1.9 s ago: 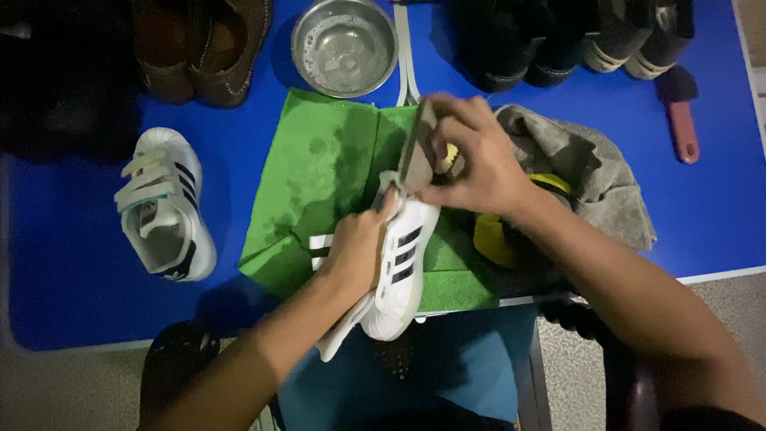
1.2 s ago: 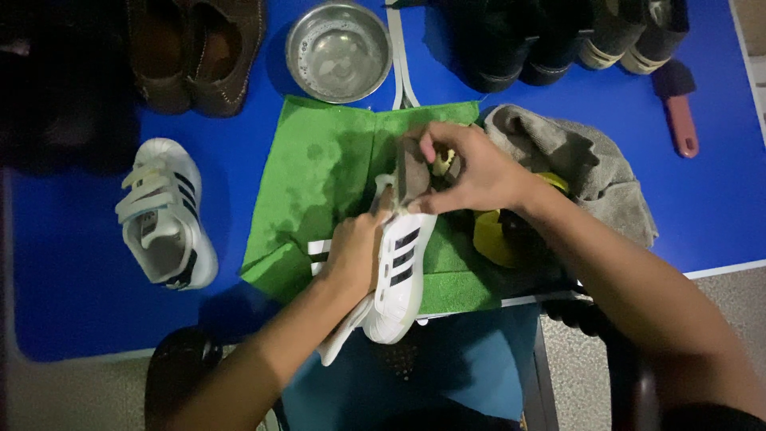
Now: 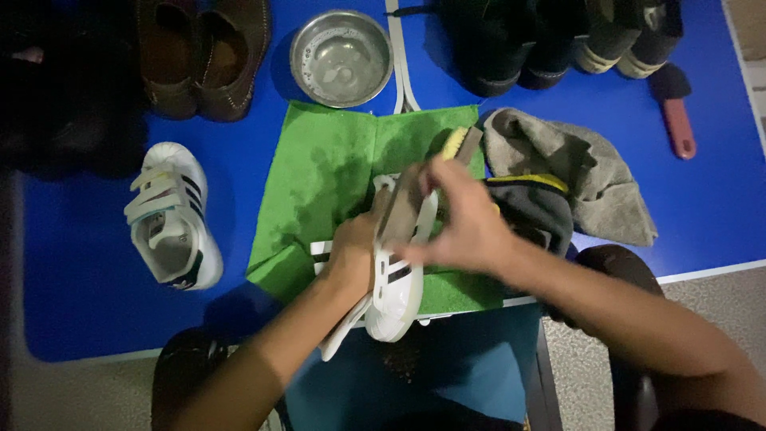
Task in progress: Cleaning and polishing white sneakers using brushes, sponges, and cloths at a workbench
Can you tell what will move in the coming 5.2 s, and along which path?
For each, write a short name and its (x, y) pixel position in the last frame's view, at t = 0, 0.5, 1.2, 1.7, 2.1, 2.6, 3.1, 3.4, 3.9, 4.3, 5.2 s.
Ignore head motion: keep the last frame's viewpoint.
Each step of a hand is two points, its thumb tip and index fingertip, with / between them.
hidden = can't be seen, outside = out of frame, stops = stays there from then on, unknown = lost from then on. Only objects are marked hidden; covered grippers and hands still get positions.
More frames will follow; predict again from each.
wooden scrubbing brush: (402, 207) (425, 166) (426, 171) (405, 215) (419, 193) (411, 201) (418, 176) (410, 164) (416, 151) (419, 148) (424, 196)
left hand: (401, 217)/(396, 226) (400, 229)/(395, 225) (417, 225)/(399, 231) (405, 229)/(396, 233) (410, 235)/(396, 236) (412, 230)/(392, 241) (410, 225)/(397, 242) (405, 236)/(404, 215) (400, 240)/(399, 196) (406, 239)/(398, 197) (405, 226)/(400, 230)
right hand: (400, 242)/(428, 181) (409, 210)/(442, 158) (412, 211)/(449, 168) (404, 254)/(435, 195) (405, 238)/(440, 186) (411, 235)/(439, 181) (414, 212)/(440, 160) (399, 196)/(435, 156) (407, 182)/(440, 142) (404, 192)/(443, 145) (427, 229)/(447, 163)

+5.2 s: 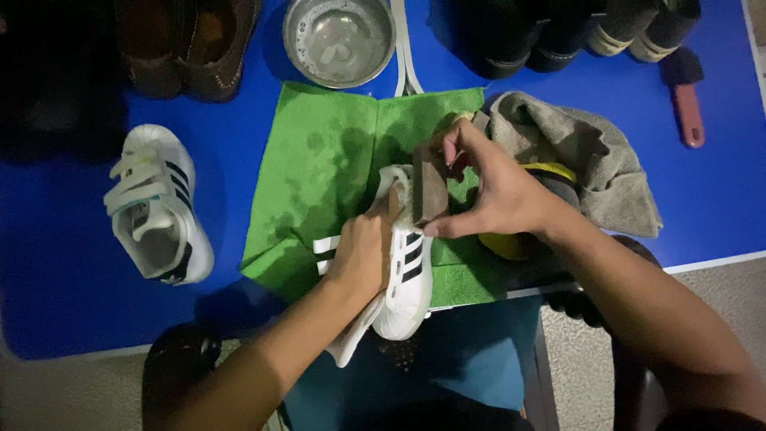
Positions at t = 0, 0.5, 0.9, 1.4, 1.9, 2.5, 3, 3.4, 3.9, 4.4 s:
wooden scrubbing brush: (429, 187) (431, 166) (412, 210) (433, 154) (423, 183) (415, 208) (428, 156) (415, 134) (418, 142) (415, 152)
left hand: (407, 218)/(401, 222) (414, 223)/(409, 221) (428, 232)/(406, 209) (412, 226)/(398, 236) (407, 224)/(399, 220) (403, 238)/(396, 246) (407, 228)/(400, 233) (417, 220)/(403, 238) (412, 223)/(402, 233) (413, 210)/(396, 233)
right hand: (431, 222)/(453, 152) (421, 215)/(450, 152) (414, 249)/(438, 180) (430, 210)/(450, 150) (421, 221)/(445, 166) (415, 250)/(440, 197) (414, 204)/(449, 164) (400, 180)/(438, 146) (406, 175)/(444, 138) (399, 185)/(441, 147)

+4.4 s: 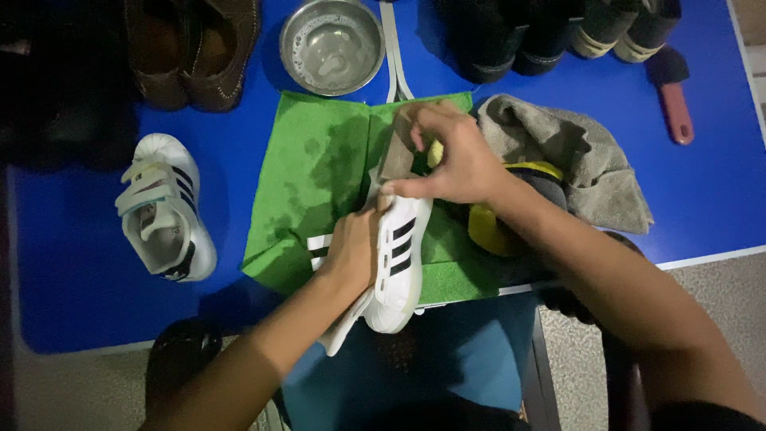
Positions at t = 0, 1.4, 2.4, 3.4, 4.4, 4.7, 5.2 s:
white sneaker with black stripes: (394, 253) (392, 256) (382, 253) (394, 269) (387, 280) (394, 276) (368, 263)
wooden scrubbing brush: (399, 151) (399, 192) (407, 202) (447, 174) (460, 211) (461, 199) (449, 214)
left hand: (401, 208)/(387, 230) (400, 219)/(391, 226) (395, 209)/(390, 217) (413, 248)/(410, 219) (395, 267)/(402, 254) (392, 270)/(393, 256) (376, 251)/(373, 214)
right hand: (385, 183)/(424, 145) (401, 231)/(424, 181) (407, 239)/(432, 183) (448, 223)/(474, 165) (467, 259)/(492, 194) (467, 259)/(497, 192) (444, 270)/(477, 202)

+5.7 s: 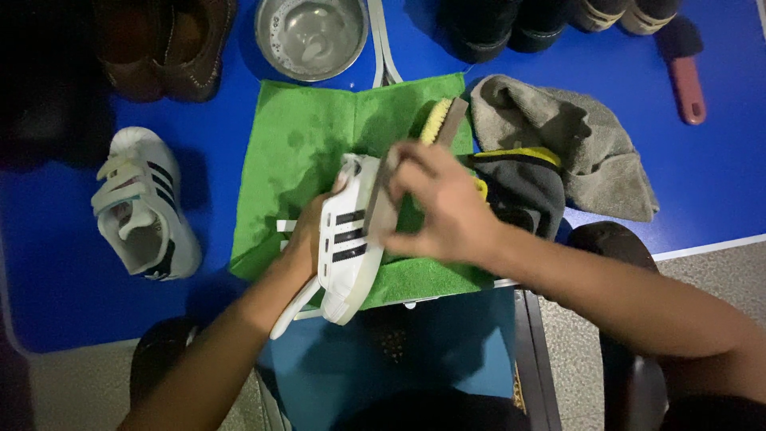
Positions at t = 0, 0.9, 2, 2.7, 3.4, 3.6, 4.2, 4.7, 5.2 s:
white sneaker with black stripes: (349, 238) (349, 233) (360, 227) (361, 218) (363, 222) (360, 238) (363, 232) (369, 235) (367, 240)
wooden scrubbing brush: (383, 199) (373, 203) (352, 274) (354, 291) (356, 300) (365, 226) (362, 295) (385, 212) (375, 273)
left hand: (348, 185)/(355, 218) (353, 185)/(360, 216) (364, 188)/(372, 215) (366, 193)/(372, 217) (366, 193)/(373, 215) (367, 195)/(375, 215) (367, 194)/(374, 212) stops
right hand: (377, 240)/(401, 198) (369, 258)/(391, 218) (350, 310)/(347, 241) (356, 328)/(358, 270) (359, 336)/(365, 290) (357, 288)/(378, 237) (360, 336)/(373, 286) (385, 259)/(405, 216) (366, 309)/(392, 253)

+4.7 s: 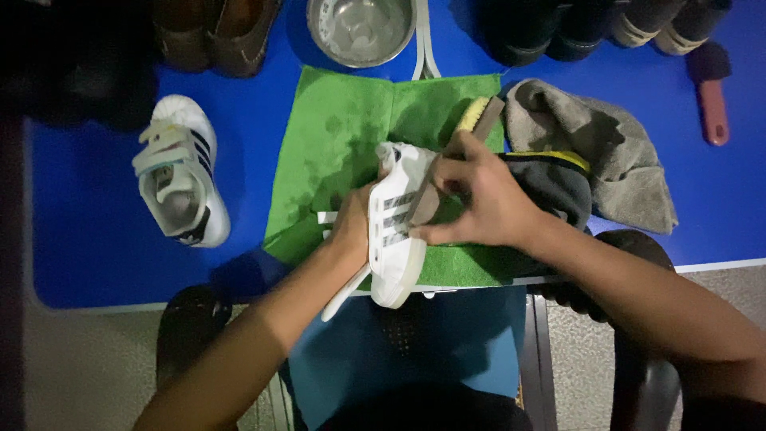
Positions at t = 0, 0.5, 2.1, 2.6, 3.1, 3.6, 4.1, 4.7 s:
wooden scrubbing brush: (424, 198) (413, 254) hidden hidden (437, 37) (420, 208) (438, 150) (397, 275)
left hand: (398, 184)/(402, 201) (399, 187)/(398, 197) (405, 199)/(402, 199) (411, 204)/(408, 213) (401, 177)/(412, 198) (407, 186)/(401, 208) (411, 194)/(406, 208) (411, 197)/(406, 203)
right hand: (419, 244)/(444, 203) (401, 288)/(432, 236) outside unknown

